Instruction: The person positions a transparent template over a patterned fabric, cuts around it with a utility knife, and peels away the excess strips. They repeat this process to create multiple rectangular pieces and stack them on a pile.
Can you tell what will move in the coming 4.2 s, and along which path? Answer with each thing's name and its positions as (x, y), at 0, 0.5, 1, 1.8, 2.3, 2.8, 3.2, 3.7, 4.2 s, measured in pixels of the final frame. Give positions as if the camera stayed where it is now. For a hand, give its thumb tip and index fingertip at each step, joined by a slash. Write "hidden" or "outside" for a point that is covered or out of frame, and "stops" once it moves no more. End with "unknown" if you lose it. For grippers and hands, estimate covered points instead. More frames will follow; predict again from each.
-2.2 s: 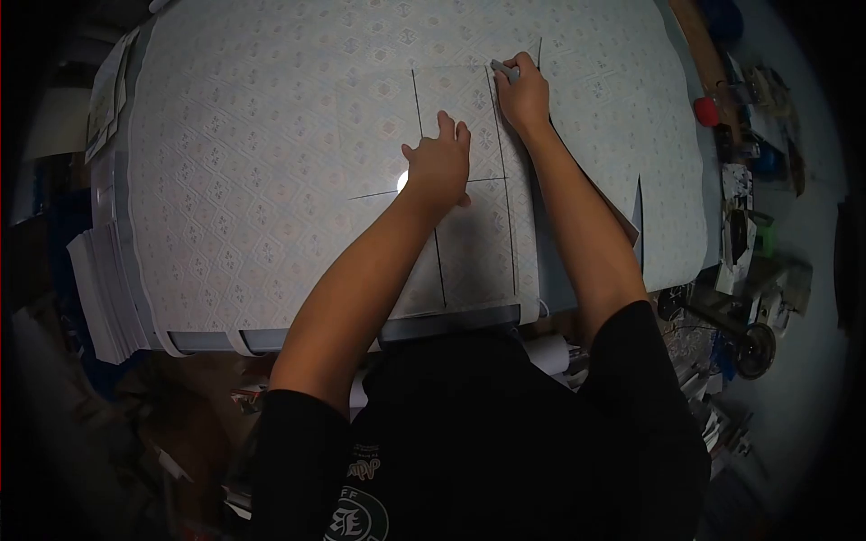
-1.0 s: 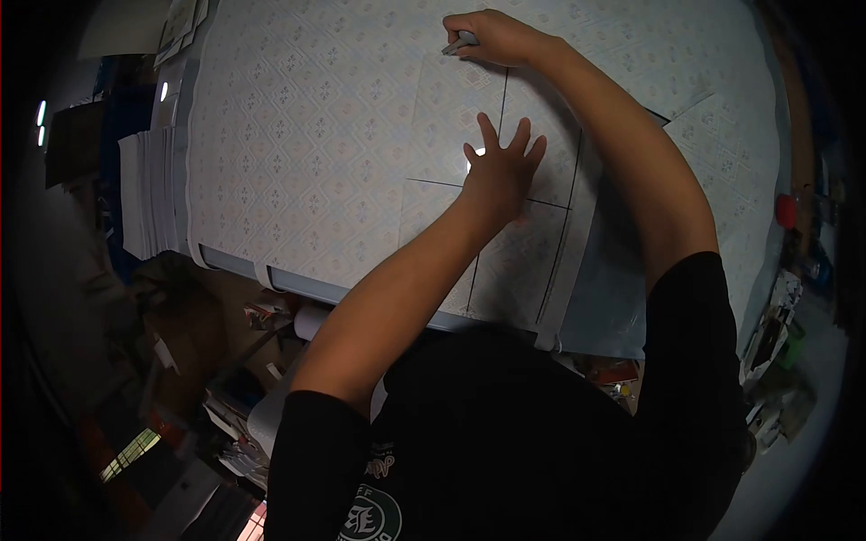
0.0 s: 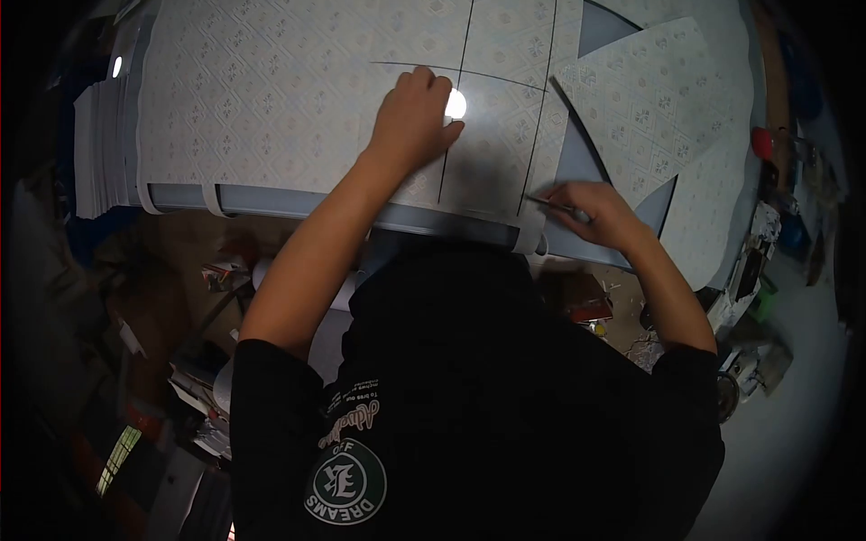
gray utility knife: (559, 207) (544, 228) (541, 231) (462, 215) (367, 203) (371, 214) (360, 224) (351, 218) (355, 158)
left hand: (457, 127)/(448, 91) (380, 171)/(400, 97) (377, 165)/(402, 95) (382, 162)/(404, 93) (381, 151)/(406, 93) (381, 150)/(400, 99) (388, 140)/(414, 92) (389, 145)/(420, 95) (394, 91)/(416, 65)
right hand: (557, 212)/(553, 203) (543, 237)/(542, 231) (545, 237)/(541, 230) (473, 217)/(468, 215) (368, 207)/(361, 199) (368, 216)/(365, 207) (357, 221)/(360, 216) (347, 218)/(353, 218) (351, 158)/(360, 155)

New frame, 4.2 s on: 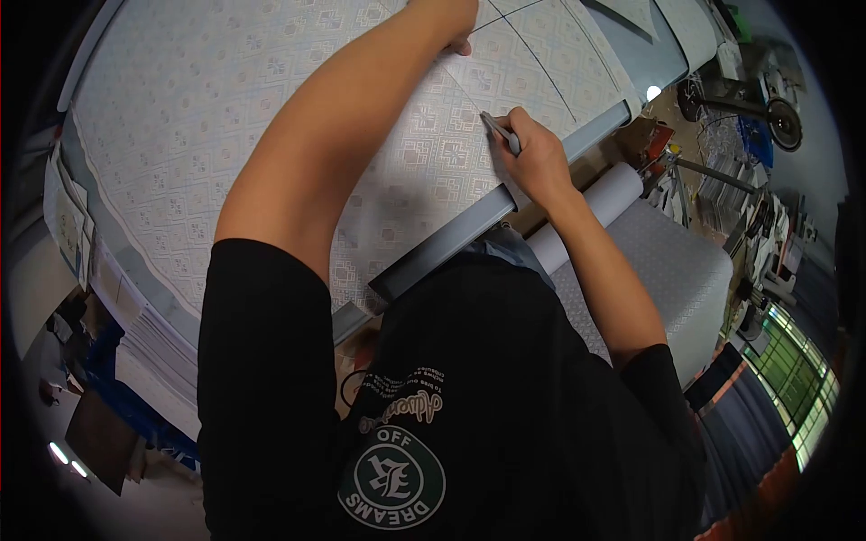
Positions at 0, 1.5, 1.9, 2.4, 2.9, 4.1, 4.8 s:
gray utility knife: (502, 133) (493, 21) (484, 105) (436, 132) (453, 144) (470, 171) (467, 169)
transparent template with black lines: (505, 19) (482, 31) (412, 38) (331, 87) (320, 113) (333, 129) (331, 129)
left hand: (463, 68)/(457, 38) (361, 8)/outside (269, 68)/(244, 80) (375, 225)/(333, 203) (373, 253)/(327, 235) unknown
right hand: (497, 136)/(505, 127) (478, 20)/(478, 8) (477, 124)/(471, 95) (442, 151)/(430, 132) (451, 167)/(444, 144) (453, 207)/(460, 175) (454, 207)/(458, 173)

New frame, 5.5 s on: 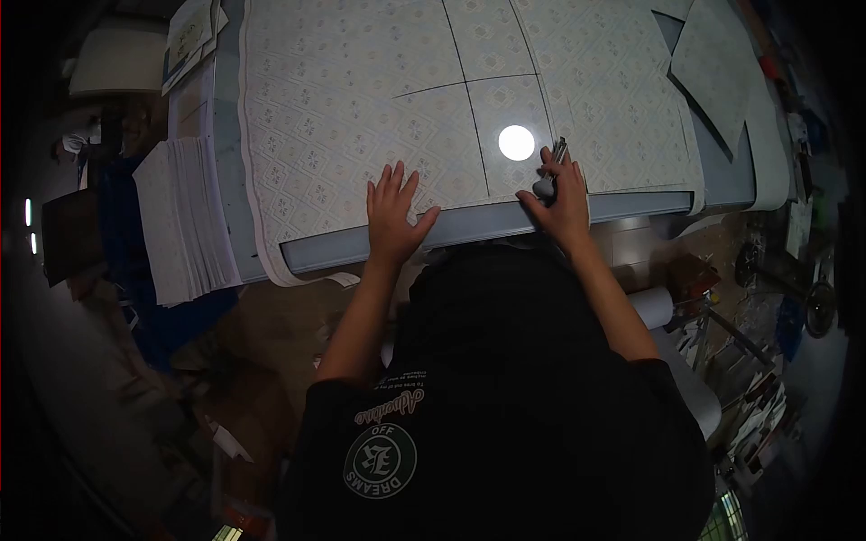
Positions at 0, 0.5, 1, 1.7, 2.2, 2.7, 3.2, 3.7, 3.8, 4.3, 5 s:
gray utility knife: (552, 169) (554, 167) (553, 168) (552, 169) (554, 169) (553, 171) (554, 170) (601, 186) (605, 191) (585, 197) (580, 194)
right hand: (522, 193)/(544, 169) (524, 192)/(546, 167) (524, 192)/(546, 168) (524, 194)/(545, 168) (524, 194)/(547, 170) (524, 196)/(544, 170) (525, 194)/(546, 167) (591, 177)/(599, 172) (606, 182)/(612, 179) (580, 198)/(588, 193) (575, 197)/(585, 193)

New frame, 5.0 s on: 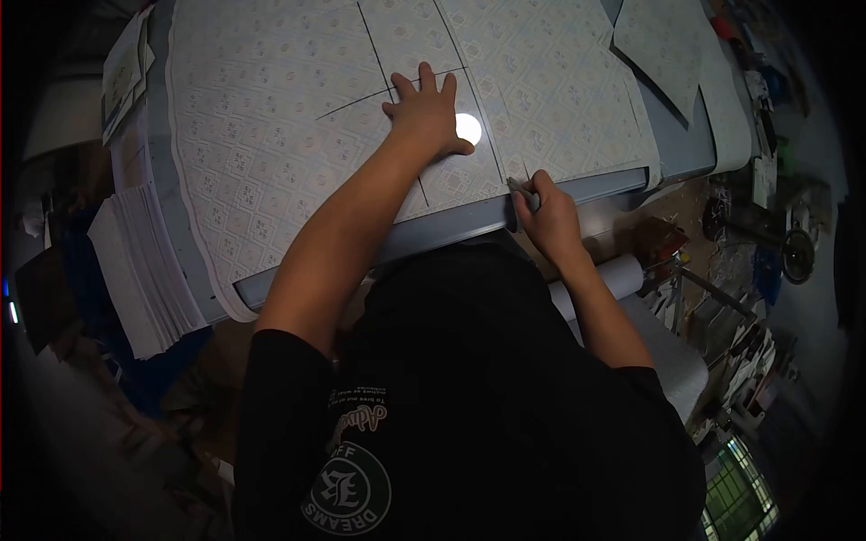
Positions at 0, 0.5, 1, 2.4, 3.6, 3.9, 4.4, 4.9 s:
gray utility knife: (522, 191) (494, 103) (483, 65) outside (438, 29) (527, 172) (527, 180) (527, 181)
left hand: (464, 149)/(447, 77) (461, 144)/(446, 75) (425, 81)/(399, 18) (398, 60)/(370, 11) (404, 128)/(379, 103) (424, 168)/(382, 116) stops
right hand: (517, 194)/(527, 188) (490, 109)/(501, 103) (474, 69)/(485, 61) outside (436, 44)/(431, 34) (528, 179)/(527, 174) (536, 183)/(533, 177) (536, 180)/(528, 175)

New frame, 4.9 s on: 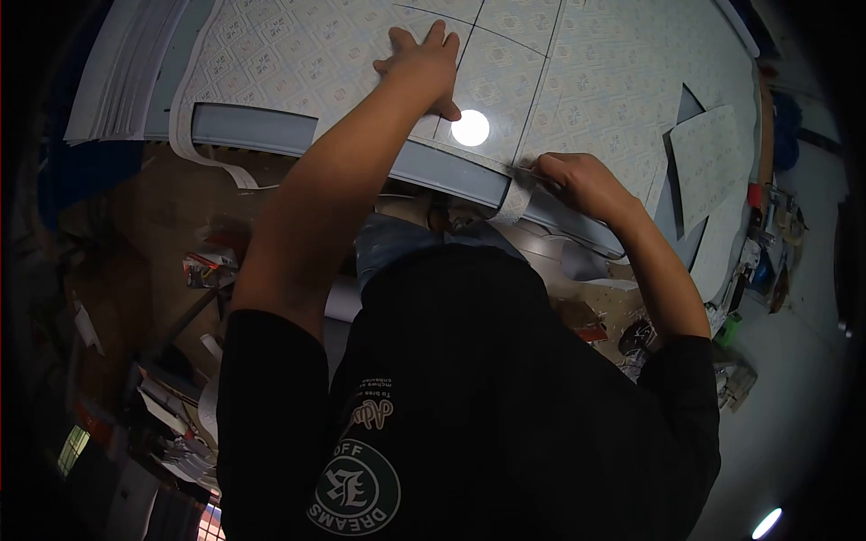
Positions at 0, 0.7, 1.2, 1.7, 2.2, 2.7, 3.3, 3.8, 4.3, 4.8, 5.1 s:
gray utility knife: (539, 176) (533, 172) (449, 149) (367, 128) (359, 124) (357, 142) (345, 131) (361, 73) (386, 10) outside outside
left hand: (450, 112)/(450, 39) (450, 113)/(450, 39) (426, 101)/(437, 36) (380, 91)/(443, 42) (388, 97)/(441, 44) (392, 96)/(440, 47) (389, 103)/(436, 56) (414, 33)/(429, 22) outside outside outside
right hand: (546, 181)/(543, 172) (541, 181)/(541, 171) (466, 153)/(464, 148) (372, 131)/(372, 127) (368, 125)/(363, 122) (353, 148)/(359, 132) (341, 134)/(349, 128) (356, 71)/(368, 72) (381, 8)/(391, 8) outside outside

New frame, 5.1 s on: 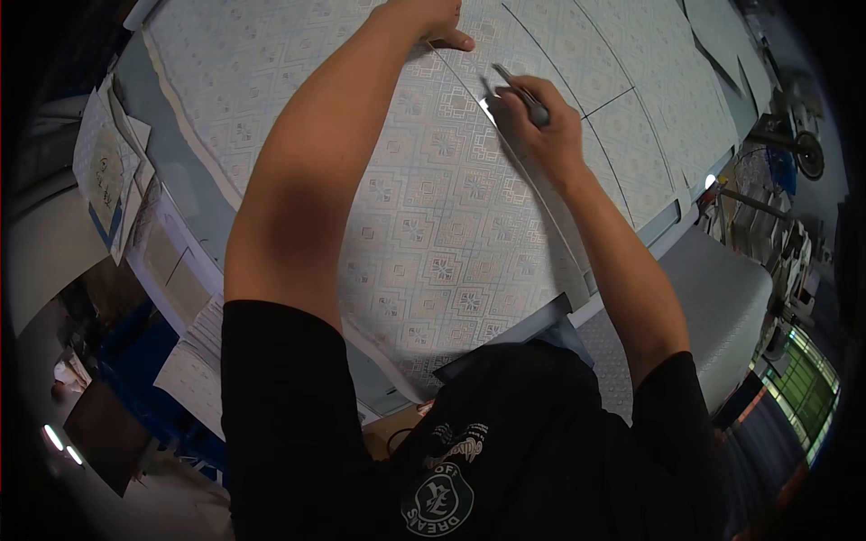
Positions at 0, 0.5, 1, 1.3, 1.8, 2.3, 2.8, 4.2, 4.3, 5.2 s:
gray utility knife: (522, 96) (611, 136) (446, 88) (424, 220) (529, 238) (554, 267) (548, 268) (546, 268) (545, 270) hidden
transparent template with black lines: (582, 116) (573, 97) (410, 54) (387, 178) (404, 226) (415, 237) (415, 238) (412, 230) (412, 230) hidden
left hand: (461, 60)/(438, 49) (462, 178)/(434, 142) (509, 289)/(470, 268) (452, 318)/(393, 317) (449, 341)/(401, 321) (456, 351)/(410, 332) (454, 351)/(410, 334) unknown
right hand: (504, 101)/(510, 83) (600, 148)/(607, 121) (450, 112)/(434, 73) (440, 235)/(415, 210) (516, 263)/(516, 249) (528, 304)/(536, 280) stops

